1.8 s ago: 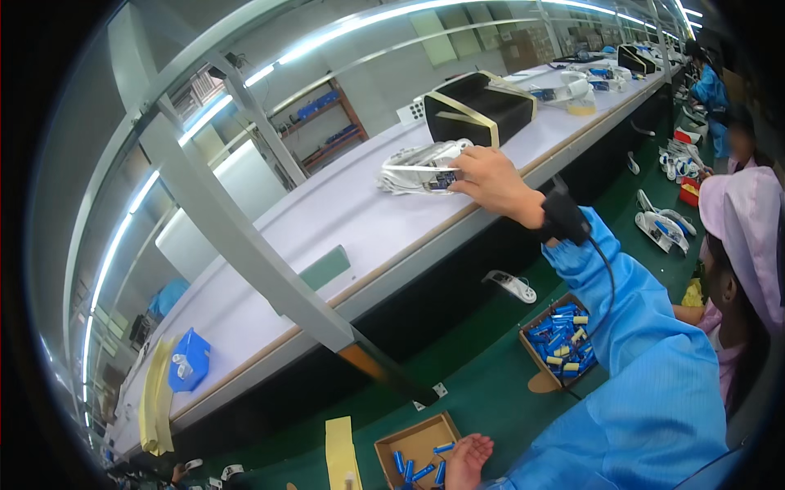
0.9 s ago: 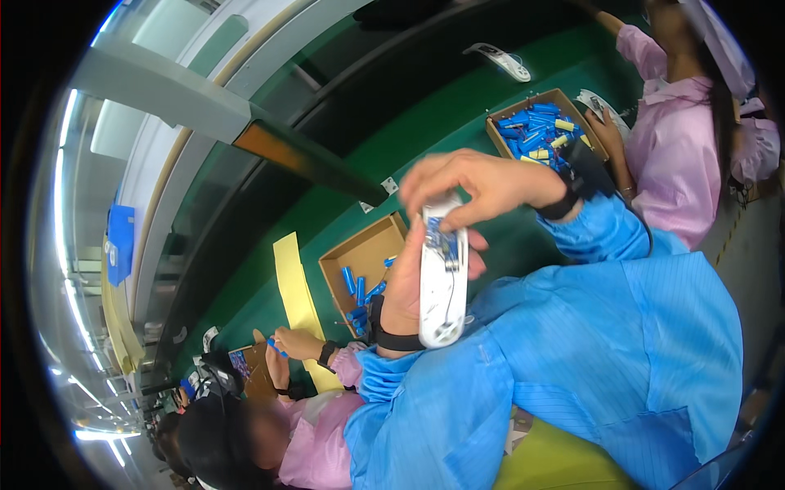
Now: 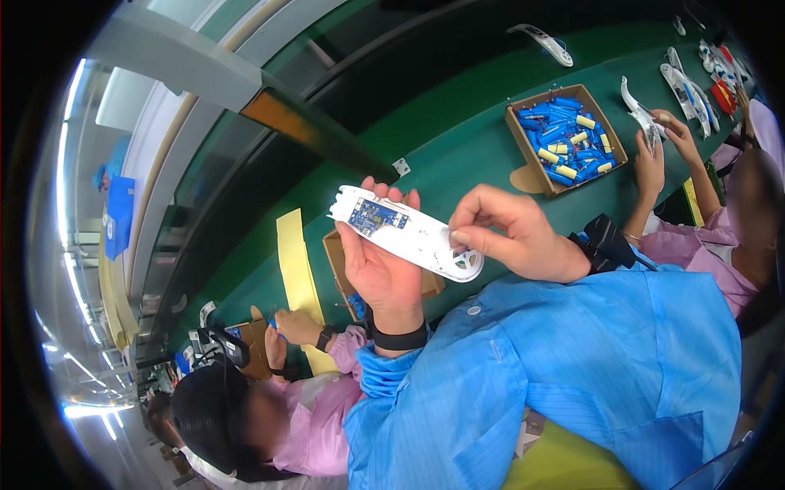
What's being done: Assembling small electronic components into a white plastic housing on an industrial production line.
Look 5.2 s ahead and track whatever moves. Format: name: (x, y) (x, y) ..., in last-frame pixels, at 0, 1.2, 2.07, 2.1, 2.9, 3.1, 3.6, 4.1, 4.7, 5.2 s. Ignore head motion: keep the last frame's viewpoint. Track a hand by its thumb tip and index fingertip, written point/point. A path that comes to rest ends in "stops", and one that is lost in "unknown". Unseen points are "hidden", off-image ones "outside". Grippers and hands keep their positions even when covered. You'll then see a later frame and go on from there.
white plastic housing with blue circuit board: (406, 233) (408, 234) (401, 233) (402, 233) (407, 236) (408, 234) (410, 235) (423, 243) (423, 244) (416, 241)
left hand: (337, 223)/(365, 182) (344, 225)/(374, 187) (343, 234)/(372, 186) (342, 235)/(372, 186) (348, 235)/(379, 188) (348, 234)/(378, 187) (349, 235)/(381, 187) (359, 228)/(395, 190) (356, 232)/(389, 194) (354, 232)/(390, 192)
right hand: (460, 241)/(461, 236) (444, 224)/(451, 222) (443, 230)/(448, 228) (443, 231)/(449, 230) (441, 233)/(449, 232) (439, 234)/(448, 232) (442, 235)/(449, 232) (442, 234)/(450, 233) stops

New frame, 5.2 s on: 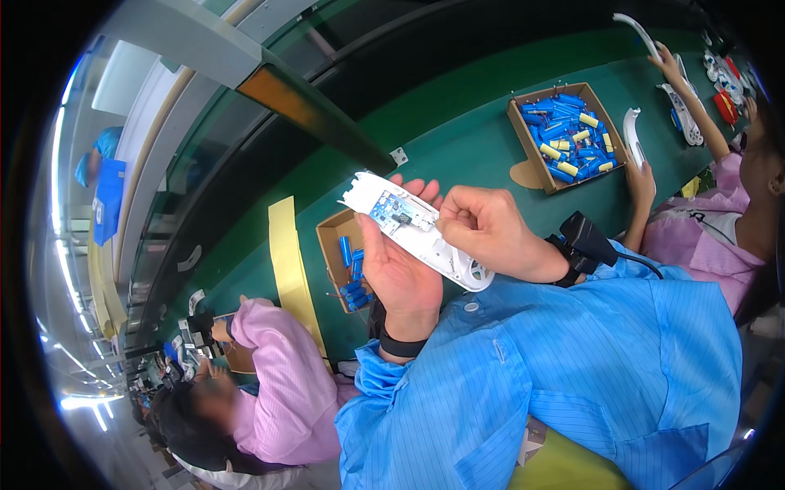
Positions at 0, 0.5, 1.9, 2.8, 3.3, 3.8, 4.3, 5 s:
white plastic housing with blue circuit board: (416, 230) (409, 225) (390, 177) outside outside hidden hidden hidden
left hand: (353, 218)/(392, 178) (355, 218)/(395, 176) (335, 208)/(374, 167) (421, 226)/(443, 213) (316, 242)/(306, 230) (455, 232)/(455, 214) outside (403, 257)/(391, 249)
right hand: (447, 227)/(452, 229) (447, 227)/(455, 226) (450, 187)/(426, 144) outside (631, 178)/(635, 171) (450, 245)/(447, 242) (460, 243)/(469, 245) (462, 241)/(471, 245)

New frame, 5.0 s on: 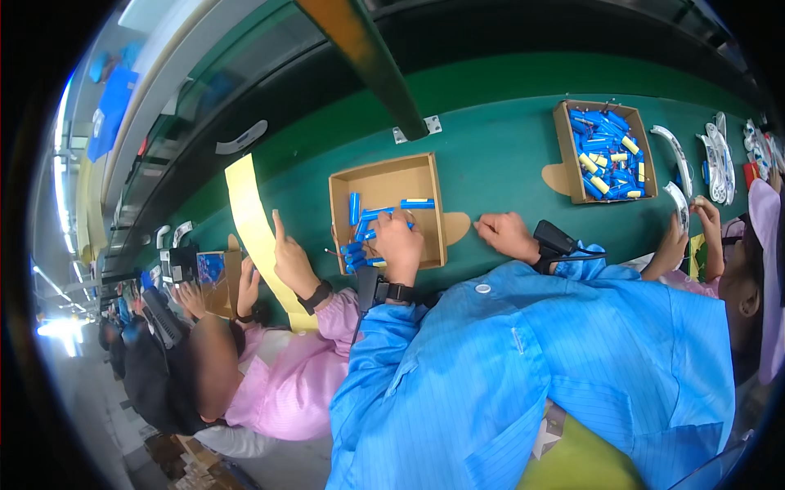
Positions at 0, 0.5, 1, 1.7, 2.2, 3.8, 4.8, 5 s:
blue cylindrical battery: (405, 225) (425, 218) (428, 227) stops
left hand: (412, 228)/(402, 217) (425, 214)/(408, 203) (470, 219)/(466, 209) (477, 217)/(476, 212) (477, 219)/(477, 218) stops

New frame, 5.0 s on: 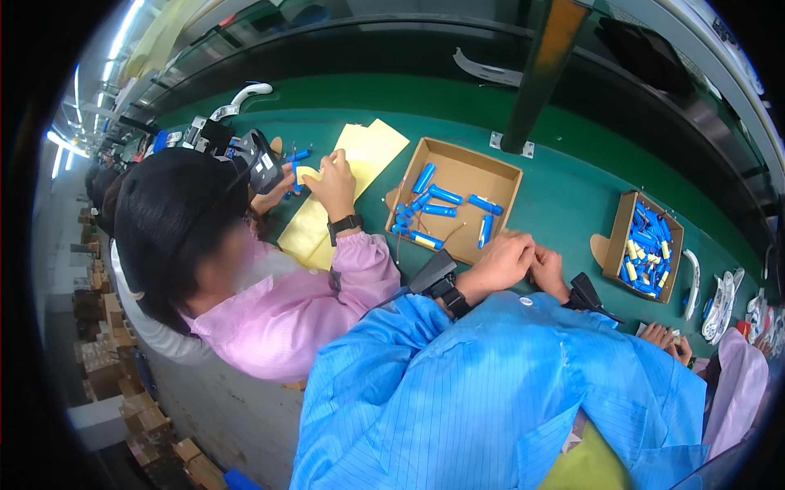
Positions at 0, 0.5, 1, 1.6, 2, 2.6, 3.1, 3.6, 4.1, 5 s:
white plastic housing with blue circuit board: (487, 71) (487, 71) (521, 80) (588, 120) (582, 211) (556, 217) (554, 218) (549, 218) (532, 228) (527, 228)
left hand: (532, 249)/(529, 248) (546, 236)/(553, 245) (551, 219)/(558, 230) (541, 208)/(547, 211) (555, 194)/(571, 190) (547, 199)/(567, 187) (523, 183)/(558, 175) (520, 183)/(558, 182) (551, 220)/(541, 194) (505, 182)/(538, 196)
right hand: (527, 249)/(526, 261) (563, 146)/(573, 130) (549, 105)/(547, 81) (594, 146)/(578, 145) (595, 237)/(563, 227) (583, 220)/(587, 210) (590, 225)/(592, 225) (585, 221)/(576, 224) (559, 233)/(561, 236) (549, 240)/(543, 242)

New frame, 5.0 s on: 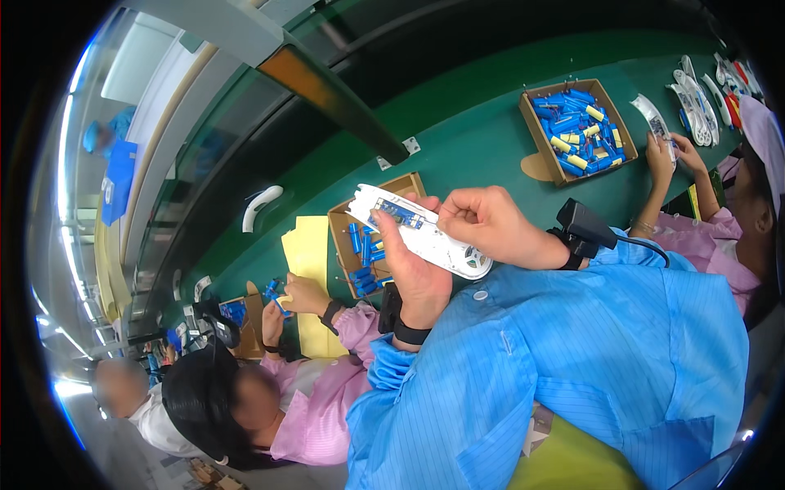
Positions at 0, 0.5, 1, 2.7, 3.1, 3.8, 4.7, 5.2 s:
white plastic housing with blue circuit board: (420, 232) (416, 230) (415, 229) (428, 240) (427, 241) (407, 240) (407, 240) (398, 244)
left hand: (370, 217)/(409, 198) (372, 217)/(411, 195) (376, 216)/(415, 196) (388, 215)/(430, 208) (392, 212)/(430, 211) (356, 226)/(403, 211) (372, 225)/(413, 200) (353, 234)/(404, 212)
right hand: (443, 225)/(445, 228) (447, 227)/(453, 225) (445, 223)/(456, 220) (445, 228)/(447, 220) (447, 228)/(448, 222) (442, 209)/(431, 200) (437, 227)/(431, 214) (448, 211)/(441, 202)

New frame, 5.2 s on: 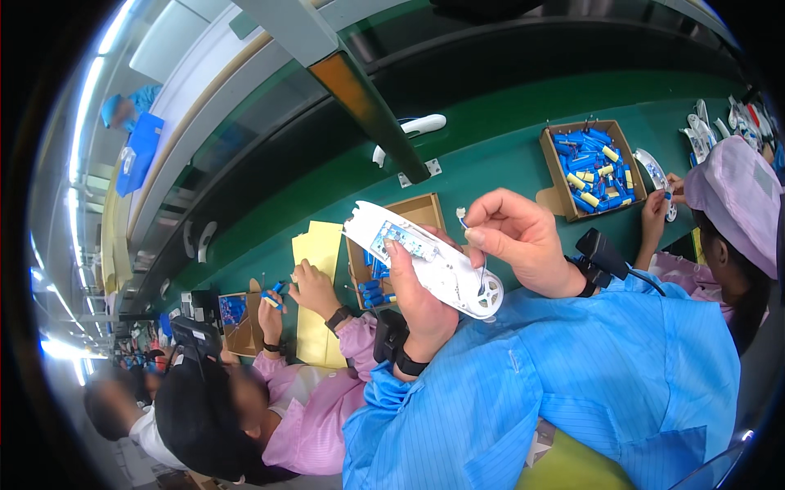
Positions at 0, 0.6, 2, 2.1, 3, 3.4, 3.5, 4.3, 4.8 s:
white plastic housing with blue circuit board: (424, 260) (426, 263) (418, 259) (413, 257) (408, 240) outside outside hidden hidden
curved white plastic housing: (410, 129) (410, 129) (410, 129) (410, 129) (410, 129) (410, 129) (410, 129) (410, 129) (559, 94)
left hand: (381, 245)/(431, 231) (387, 260)/(441, 240) (396, 247)/(429, 231) (399, 242)/(428, 230) (394, 220)/(404, 210) (437, 223)/(448, 200) (444, 225)/(455, 208) (452, 231)/(457, 220) (461, 231)/(470, 223)
right hand: (476, 234)/(469, 225) (514, 220)/(505, 231) (464, 257)/(464, 249) (461, 255)/(462, 248) (446, 286)/(443, 192) (538, 37)/outside outside outside (564, 103)/(549, 91)

